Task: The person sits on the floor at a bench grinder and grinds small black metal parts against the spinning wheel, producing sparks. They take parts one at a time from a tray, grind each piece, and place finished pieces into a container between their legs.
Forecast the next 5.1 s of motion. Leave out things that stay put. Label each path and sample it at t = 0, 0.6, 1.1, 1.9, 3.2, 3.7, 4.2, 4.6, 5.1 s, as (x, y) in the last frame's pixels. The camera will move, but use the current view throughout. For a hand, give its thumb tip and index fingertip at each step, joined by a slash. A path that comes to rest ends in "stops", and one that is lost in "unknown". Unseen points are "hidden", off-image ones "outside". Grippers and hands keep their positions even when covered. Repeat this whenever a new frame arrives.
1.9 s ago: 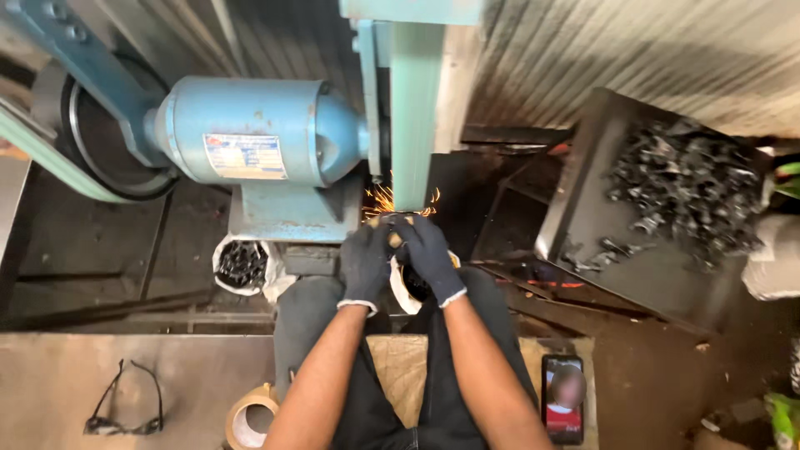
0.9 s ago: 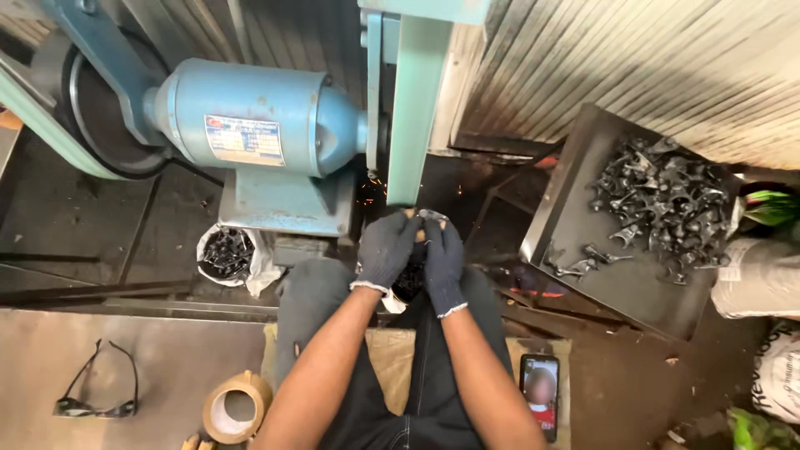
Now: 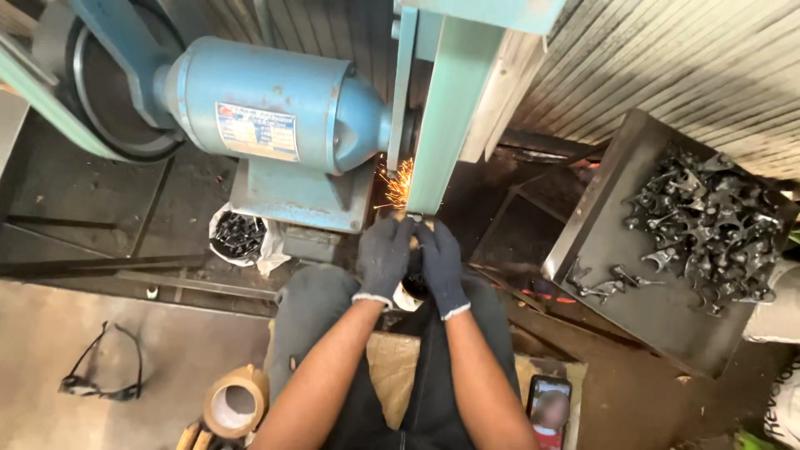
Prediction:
small black forked metal part: (415, 219) (427, 238) (419, 246) (428, 227) (430, 247) (418, 216) (419, 219) (423, 244) (417, 217)
left hand: (410, 220)/(405, 228) (412, 244)/(411, 235) (404, 245)/(409, 226) (422, 233)/(413, 239) (417, 250)/(418, 258) (412, 220)/(415, 229) (410, 225)/(410, 223) (414, 242)/(411, 248) (411, 225)/(417, 231)
right hand: (423, 229)/(418, 227) (432, 238)/(423, 237) (425, 254)/(418, 251) (441, 230)/(435, 233) (423, 272)/(419, 239) (419, 223)/(411, 213) (413, 231)/(408, 214) (417, 262)/(415, 230) (417, 226)/(410, 215)

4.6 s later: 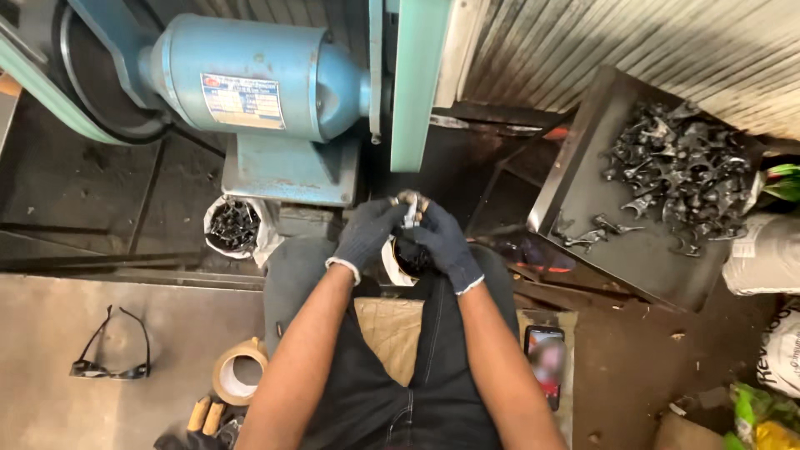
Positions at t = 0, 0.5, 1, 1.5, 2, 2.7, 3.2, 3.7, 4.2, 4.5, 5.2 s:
small black forked metal part: (411, 210) (405, 186) (420, 206) (428, 181) hidden hidden hidden hidden hidden hidden hidden
small black forked metal part: (616, 226) (616, 226) (616, 226) (616, 226) hidden hidden (635, 213) (461, 263) (430, 270) (433, 274) (454, 279)
left hand: (403, 207)/(401, 215) (399, 195)/(405, 201) (411, 206)/(408, 219) (413, 205)/(420, 193) (443, 253)/(432, 251) (430, 295)/(426, 286) (428, 296)/(423, 287) (430, 274)/(438, 272) (423, 268)/(428, 252) (437, 271)/(443, 253) (436, 283)/(437, 260)
right hand: (407, 228)/(403, 198) (405, 193)/(397, 184) (426, 206)/(436, 187) (438, 179)/(439, 168) (612, 220)/(624, 211) (557, 349)/(603, 315) (624, 208)/(659, 210) (456, 278)/(465, 261) (484, 290)/(499, 265) (547, 366)/(598, 338) (441, 281)/(444, 277)

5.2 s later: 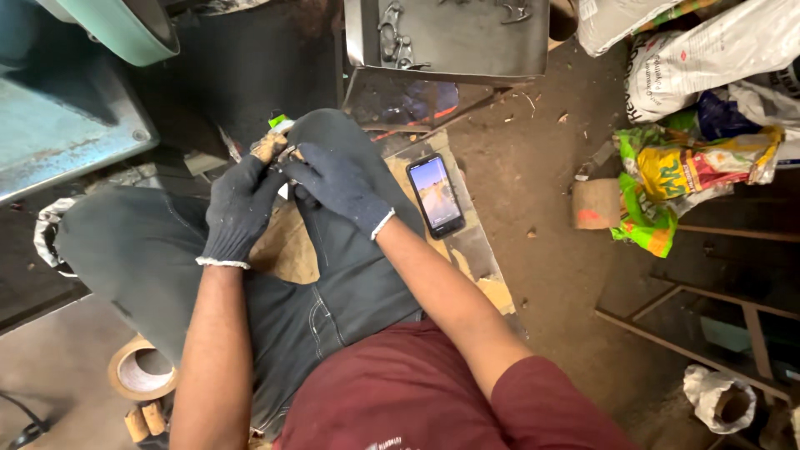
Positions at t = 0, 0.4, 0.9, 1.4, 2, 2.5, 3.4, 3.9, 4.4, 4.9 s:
small black forked metal part: (285, 155) (236, 123) (162, 92) (213, 79) (200, 55) (166, 67) (180, 87) (162, 72) (167, 80) (173, 87)
left hand: (282, 172)/(272, 148) (242, 154)/(224, 142) (167, 111)/(177, 132) (214, 97)/(219, 118) (209, 77)/(213, 92) (182, 89)/(196, 100) (193, 102)/(195, 100) (182, 95)/(187, 108) (190, 85)/(183, 66) (185, 100)/(199, 108)
right hand: (287, 167)/(293, 163) (266, 138)/(258, 136) (198, 110)/(196, 106) (243, 98)/(241, 87) (235, 74)/(229, 63) (201, 88)/(207, 89) (222, 101)/(233, 98) (200, 85)/(197, 91) (194, 78)/(188, 79) (217, 87)/(213, 93)

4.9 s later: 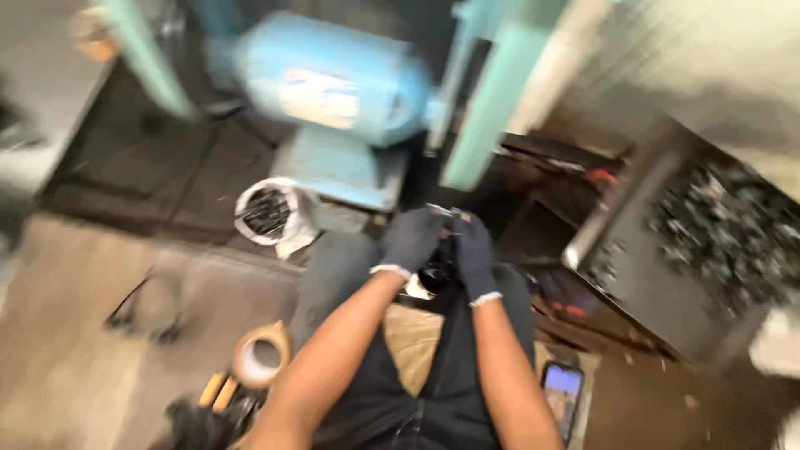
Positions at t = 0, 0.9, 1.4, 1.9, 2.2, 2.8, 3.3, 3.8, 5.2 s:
small black forked metal part: (444, 211) (468, 205) (459, 241) (448, 218) (448, 206) (452, 204) (452, 223) (459, 214) hidden
left hand: (435, 214)/(434, 220) (463, 213)/(458, 219) (451, 235)/(448, 228) (441, 218)/(442, 223) (438, 207)/(441, 215) (440, 205)/(437, 207) (443, 219)/(441, 223) (446, 217)/(444, 220) (481, 278)/(470, 268)
right hand: (458, 218)/(450, 217) (480, 204)/(474, 210) (449, 256)/(467, 221) (440, 229)/(436, 213) (448, 206)/(441, 200) (443, 211)/(439, 197) (447, 236)/(443, 213) (452, 233)/(451, 210) (609, 232)/(657, 219)

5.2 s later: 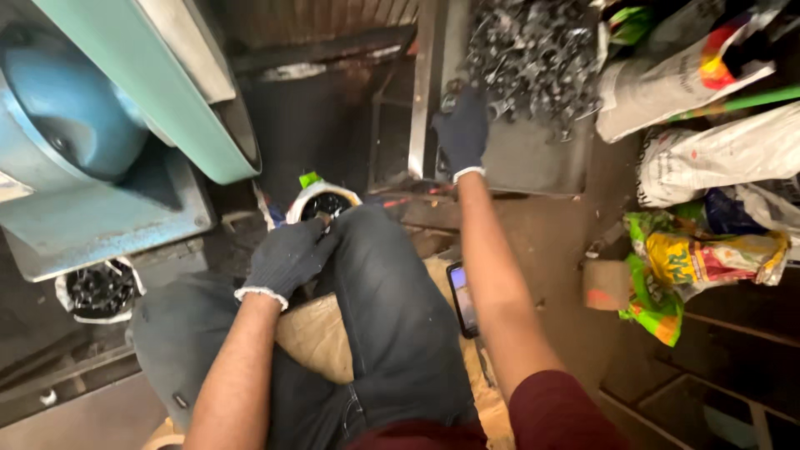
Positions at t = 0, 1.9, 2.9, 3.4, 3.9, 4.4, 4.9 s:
small black forked metal part: hidden (391, 205) (288, 212) (253, 186) (267, 193) (294, 180) (251, 182)
left hand: (336, 234)/(324, 228) (325, 249)/(336, 249) (284, 229)/(266, 225) (248, 197)/(247, 196) (260, 197)/(255, 206) (284, 190)/(277, 197) (249, 190)/(257, 190)
right hand: (434, 109)/(466, 72) (401, 210)/(403, 196) (305, 220)/(299, 218) (270, 185)/(271, 185) (282, 194)/(276, 188) (301, 184)/(296, 172) (272, 189)/(272, 188)

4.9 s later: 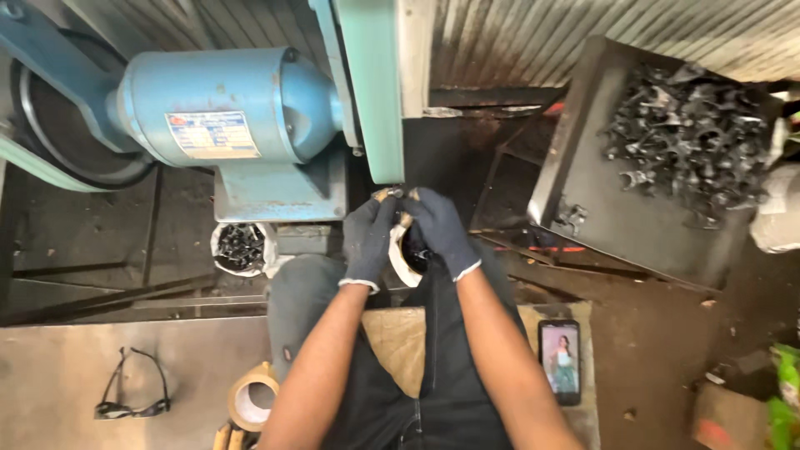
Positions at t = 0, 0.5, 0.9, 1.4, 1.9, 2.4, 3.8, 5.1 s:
small black forked metal part: (396, 194) (407, 196) (403, 205) (391, 209) (402, 192) (418, 186) (394, 192) (399, 193)
left hand: (391, 201)/(395, 203) (402, 195)/(400, 207) (397, 215)/(392, 206) (382, 209)/(380, 215) (395, 201)/(392, 208) (412, 191)/(410, 201) (392, 201)/(394, 198) (390, 203)/(401, 210)
right hand: (407, 205)/(406, 205) (414, 202)/(413, 205) (408, 217)/(411, 211) (403, 214)/(400, 214) (412, 198)/(408, 198) (426, 185)/(421, 188) (398, 203)/(388, 194) (398, 201)/(389, 191)

